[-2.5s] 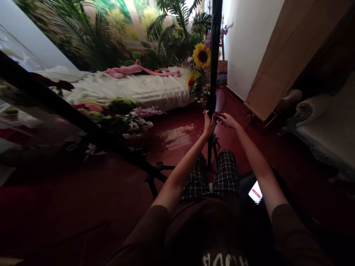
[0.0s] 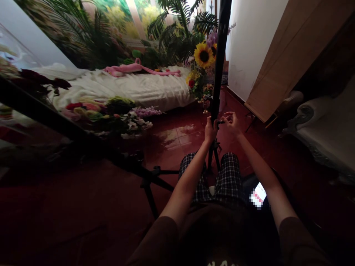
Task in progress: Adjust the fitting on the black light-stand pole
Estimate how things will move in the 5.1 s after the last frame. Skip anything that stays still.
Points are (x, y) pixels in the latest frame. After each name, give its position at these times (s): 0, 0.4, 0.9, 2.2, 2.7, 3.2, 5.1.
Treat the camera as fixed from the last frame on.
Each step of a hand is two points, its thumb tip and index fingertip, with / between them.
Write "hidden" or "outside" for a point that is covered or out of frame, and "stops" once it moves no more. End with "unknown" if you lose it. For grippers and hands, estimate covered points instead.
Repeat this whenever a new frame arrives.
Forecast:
black light stand: (105, 150) (105, 150) (105, 150) (105, 150) (105, 150) (105, 150) (90, 143)
left hand: (216, 120)/(215, 118) (216, 120)/(214, 117) (216, 120)/(215, 118) (216, 120)/(214, 118) (216, 120)/(214, 118) (180, 163)/(181, 163) unknown
right hand: (222, 117)/(225, 115) (214, 116)/(216, 115) unknown

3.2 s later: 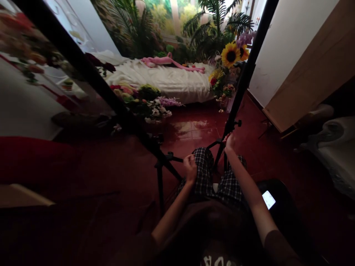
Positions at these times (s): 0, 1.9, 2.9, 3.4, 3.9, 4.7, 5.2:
black light stand: (140, 134) (127, 120) (133, 123) (135, 122) (133, 124) (135, 124) (134, 127)
right hand: (219, 129)/(220, 137) (122, 125)/(129, 115) (158, 138)/(159, 138) (159, 130)/(163, 134) (157, 135)/(163, 141) (168, 139)/(175, 149) (238, 128)/(237, 132)

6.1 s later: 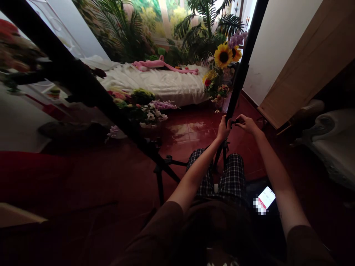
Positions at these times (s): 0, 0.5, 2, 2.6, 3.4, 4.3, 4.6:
black light stand: (231, 108) (232, 108) (231, 100) (230, 100) (227, 102) (228, 104) (212, 112)
left hand: (230, 119)/(229, 116) (230, 119)/(229, 116) (229, 119)/(228, 116) (229, 119)/(227, 116) (228, 120)/(225, 117) (225, 121)/(224, 119) (184, 131)/(187, 131)
right hand: (235, 124)/(235, 121) (234, 123)/(236, 122) (237, 121)/(236, 121) (225, 85)/(232, 78) (230, 120)/(230, 115) (232, 120)/(232, 120) unknown

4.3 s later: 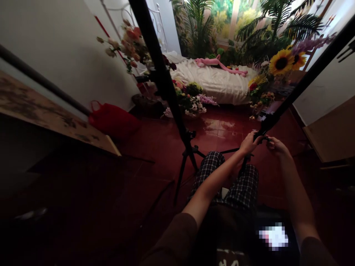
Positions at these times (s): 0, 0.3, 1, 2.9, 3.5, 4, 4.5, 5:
black light stand: (270, 122) (255, 134) stops
black light stand: (180, 123) (180, 123) (181, 115) (183, 112) (181, 116) stops
left hand: (260, 137)/(258, 134) (218, 135)/(220, 135) (192, 123)/(188, 124) (187, 120)/(188, 122) (186, 123)/(187, 122) (190, 126)/(186, 123) (186, 125)/(187, 123) (185, 125)/(187, 125)

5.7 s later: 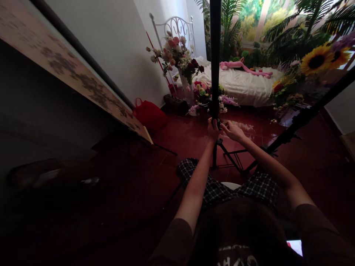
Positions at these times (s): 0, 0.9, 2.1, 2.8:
left hand: (214, 118)/(215, 120) (229, 138)/(225, 137) (286, 126)/(286, 124) (285, 132)/(284, 131)
right hand: (220, 124)/(224, 128) (271, 144)/(264, 150) (293, 131)/(293, 136) (297, 136)/(295, 138)

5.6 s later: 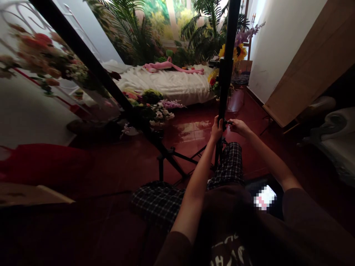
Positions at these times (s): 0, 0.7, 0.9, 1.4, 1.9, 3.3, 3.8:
black light stand: (143, 125) (143, 125) (143, 125) (143, 125) (143, 125) (143, 125) (135, 118)
left hand: (222, 118)/(222, 116) (222, 119)/(221, 116) (221, 119)/(222, 116) (221, 120)/(221, 117) (221, 120)/(221, 118) (133, 131)/(148, 131) (144, 126)/(147, 126)
right hand: (228, 118)/(229, 121) (228, 116)/(227, 125) (227, 121)/(228, 123) (231, 118)/(231, 124) (227, 122)/(228, 126) (233, 84)/(241, 79) (157, 124)/(163, 130)

